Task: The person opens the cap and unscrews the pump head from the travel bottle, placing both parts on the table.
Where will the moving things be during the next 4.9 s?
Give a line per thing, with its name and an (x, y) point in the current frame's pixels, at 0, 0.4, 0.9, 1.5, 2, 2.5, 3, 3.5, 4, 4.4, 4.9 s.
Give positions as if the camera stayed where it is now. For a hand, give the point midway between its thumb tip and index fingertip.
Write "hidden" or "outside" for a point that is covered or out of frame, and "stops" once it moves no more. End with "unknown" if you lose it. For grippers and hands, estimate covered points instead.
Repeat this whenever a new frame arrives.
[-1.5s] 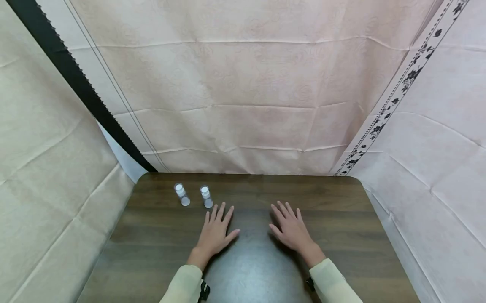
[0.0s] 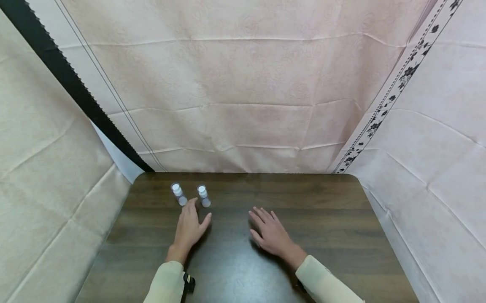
small clear travel bottle: (205, 200) (205, 200) (205, 200) (204, 199) (204, 200) (206, 198) (211, 200) (219, 204) (232, 208) (244, 212) (251, 217)
clear plastic cap: (201, 189) (201, 189) (201, 189) (201, 188) (202, 189) (206, 186) (215, 188) (225, 192) (242, 197) (256, 204) (266, 213)
white pump head: (202, 192) (202, 192) (202, 192) (203, 192) (202, 192) (206, 190) (214, 192) (224, 195) (240, 200) (253, 206) (262, 214)
left hand: (202, 206) (200, 197) (201, 193) (202, 194) (204, 196) (208, 195) (214, 197) (222, 201) (235, 206) (247, 211) (254, 217)
right hand: (248, 221) (240, 224) (234, 229) unknown

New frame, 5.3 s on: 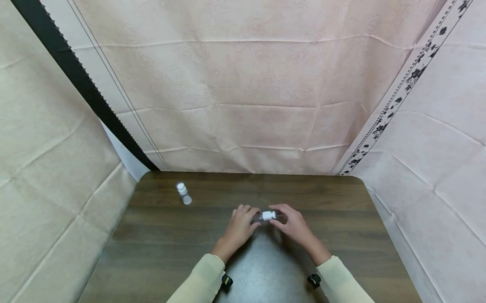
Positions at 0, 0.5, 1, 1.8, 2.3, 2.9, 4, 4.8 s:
small clear travel bottle: (257, 218) (259, 219) (259, 219) (249, 219) (247, 218) (244, 220) (244, 221) (248, 220)
clear plastic cap: (273, 215) (274, 217) (275, 217) (279, 213) (278, 208) (276, 201) (271, 201) (276, 201)
white pump head: (268, 215) (270, 217) (270, 217) (261, 217) (257, 216) (255, 216) (254, 217) (259, 216)
left hand: (259, 218) (260, 219) (259, 219) (251, 218) (248, 218) (245, 219) (246, 221) (249, 219)
right hand: (268, 214) (269, 216) (268, 217) (277, 213) (277, 207) (272, 201) (270, 201) (275, 205)

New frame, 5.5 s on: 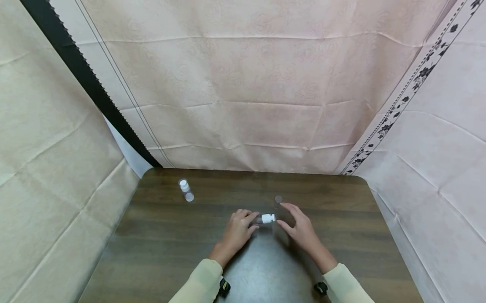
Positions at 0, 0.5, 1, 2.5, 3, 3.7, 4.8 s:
small clear travel bottle: (257, 221) (263, 223) (264, 223) (265, 224) stops
white pump head: (268, 218) (272, 223) (273, 222) (275, 224) stops
left hand: (258, 220) (262, 224) stops
right hand: (277, 212) (274, 216) (272, 221) (271, 222) (272, 221) (272, 225) (276, 219)

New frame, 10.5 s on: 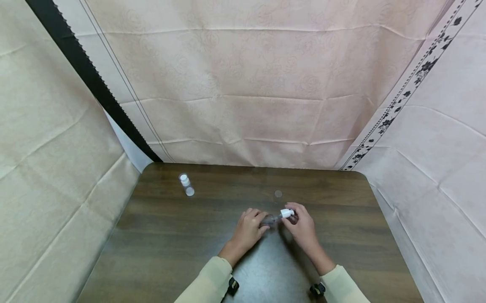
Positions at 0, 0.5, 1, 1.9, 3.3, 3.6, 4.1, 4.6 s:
small clear travel bottle: (270, 220) (266, 219) (261, 218) (259, 217) (258, 214) (257, 211) (255, 200) (255, 192)
white pump head: (287, 213) (292, 202) (294, 195) stops
left hand: (267, 221) (264, 220) (260, 219) (258, 219) (256, 215) (255, 211) (255, 201) (255, 192)
right hand: (282, 213) (291, 202) (292, 196) (291, 195) (291, 195) (293, 196) (295, 196) (289, 207)

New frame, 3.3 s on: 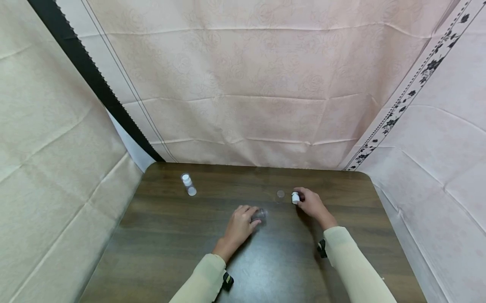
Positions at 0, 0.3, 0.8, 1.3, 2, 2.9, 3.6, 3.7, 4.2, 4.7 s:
small clear travel bottle: (260, 215) (258, 211) (257, 201) (257, 193) stops
left hand: (258, 215) (257, 211) (257, 201) (257, 192) (258, 189) (252, 190) (230, 195) (226, 197) (201, 204) (185, 200)
right hand: (294, 195) (295, 196) (297, 197) (291, 208) (281, 230) (277, 229) (265, 216) (264, 216) (252, 213) (243, 211)

